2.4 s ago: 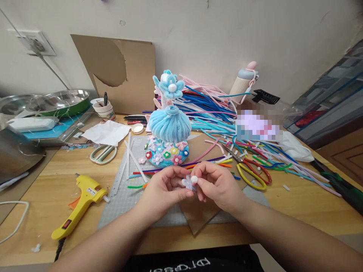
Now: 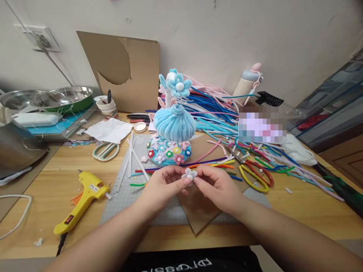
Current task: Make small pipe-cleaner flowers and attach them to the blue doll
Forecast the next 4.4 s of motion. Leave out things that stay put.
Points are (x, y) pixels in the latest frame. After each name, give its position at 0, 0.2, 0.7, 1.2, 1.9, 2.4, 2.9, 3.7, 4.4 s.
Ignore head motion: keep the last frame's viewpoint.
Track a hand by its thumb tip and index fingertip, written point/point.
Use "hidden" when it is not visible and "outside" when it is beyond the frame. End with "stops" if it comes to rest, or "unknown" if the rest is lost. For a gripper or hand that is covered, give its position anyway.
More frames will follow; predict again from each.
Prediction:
left hand: (194, 180)/(191, 175) (193, 179)/(190, 177) (191, 180)/(186, 179) (193, 182)/(190, 184) (192, 182)/(188, 186) (194, 183)/(192, 188) (194, 184)/(189, 189) (194, 179)/(187, 184) (196, 183)/(189, 184)

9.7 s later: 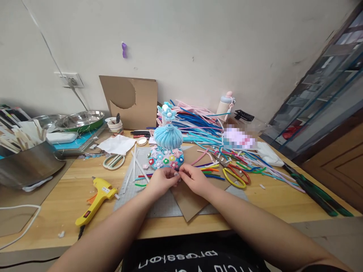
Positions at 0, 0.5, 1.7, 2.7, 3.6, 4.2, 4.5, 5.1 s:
small pale lavender pipe-cleaner flower: (178, 175) (178, 173) (179, 173) (177, 173) (180, 174) (178, 172) (173, 166) (175, 174)
left hand: (182, 175)/(178, 177) (183, 174)/(178, 175) (180, 170)/(178, 173) (182, 173)/(179, 173) (183, 173)/(181, 175) (183, 173)/(180, 173) (176, 168)/(173, 168) (182, 175)/(177, 173)
right hand: (180, 173)/(181, 176) (179, 173)/(181, 175) (181, 170)/(183, 174) (180, 171)/(184, 180) (187, 170)/(187, 176) (181, 170)/(181, 174) (174, 164)/(177, 170) (177, 173)/(179, 176)

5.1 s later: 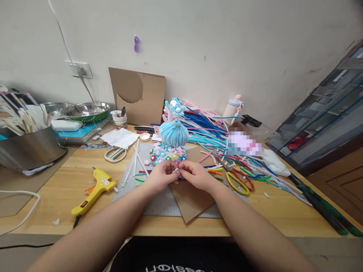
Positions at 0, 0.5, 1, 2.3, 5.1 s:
small pale lavender pipe-cleaner flower: (176, 172) (176, 165) (179, 167) (180, 168) (180, 149)
left hand: (185, 173)/(178, 171) (182, 167)/(177, 168) (179, 163)/(176, 168) (180, 169)/(177, 170) (166, 157)/(166, 152)
right hand: (179, 170)/(181, 174) (181, 167)/(183, 172) (180, 166)/(181, 173) (178, 168)/(179, 174) (185, 150)/(183, 151)

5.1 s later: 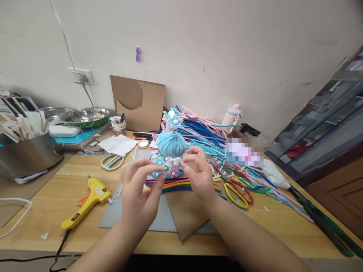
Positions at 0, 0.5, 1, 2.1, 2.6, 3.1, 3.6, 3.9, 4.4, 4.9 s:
small pale lavender pipe-cleaner flower: (178, 162) (158, 148) (157, 146) (151, 198) (155, 182) (159, 182) (157, 185) stops
yellow hot glue gun: (91, 200) (91, 200) (91, 200) (91, 200) (91, 194) (110, 207) (117, 215) stops
left hand: (162, 172)/(162, 166) (156, 148)/(155, 152) (158, 143)/(157, 148) (139, 194)/(140, 200) (94, 199)/(89, 190) (109, 210)/(127, 207) (119, 211)/(129, 216) (121, 210)/(129, 219) (122, 210)/(128, 225) (120, 210)/(129, 223)
right hand: (182, 163)/(181, 164) (190, 161)/(187, 160) (189, 162)/(188, 159) (160, 203)/(154, 203) (158, 184)/(160, 187) (163, 183)/(165, 187) (161, 188)/(165, 193) stops

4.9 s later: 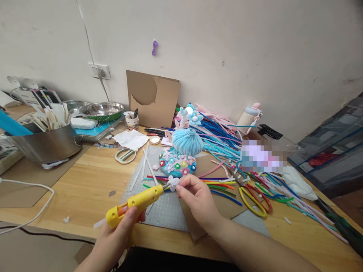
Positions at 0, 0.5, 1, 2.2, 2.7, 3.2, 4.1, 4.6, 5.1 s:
small pale lavender pipe-cleaner flower: (173, 182) (172, 183) (173, 178) (164, 183) (168, 145) (168, 144) (174, 144) (173, 142) (174, 141)
yellow hot glue gun: (134, 206) (134, 206) (113, 186) (108, 188) stops
left hand: (137, 203)/(143, 216) (137, 202)/(143, 217) (125, 189)/(123, 194) (161, 185)/(158, 190) (168, 147)/(163, 149) (167, 145)/(164, 148) (171, 142)/(169, 146) (169, 139)/(169, 143) (176, 139)/(171, 141)
right hand: (177, 186)/(180, 191) (176, 187)/(178, 191) (179, 179)/(180, 182) (186, 191)/(182, 192) (192, 154)/(209, 125) (182, 157)/(199, 127) (182, 154)/(198, 128) stops

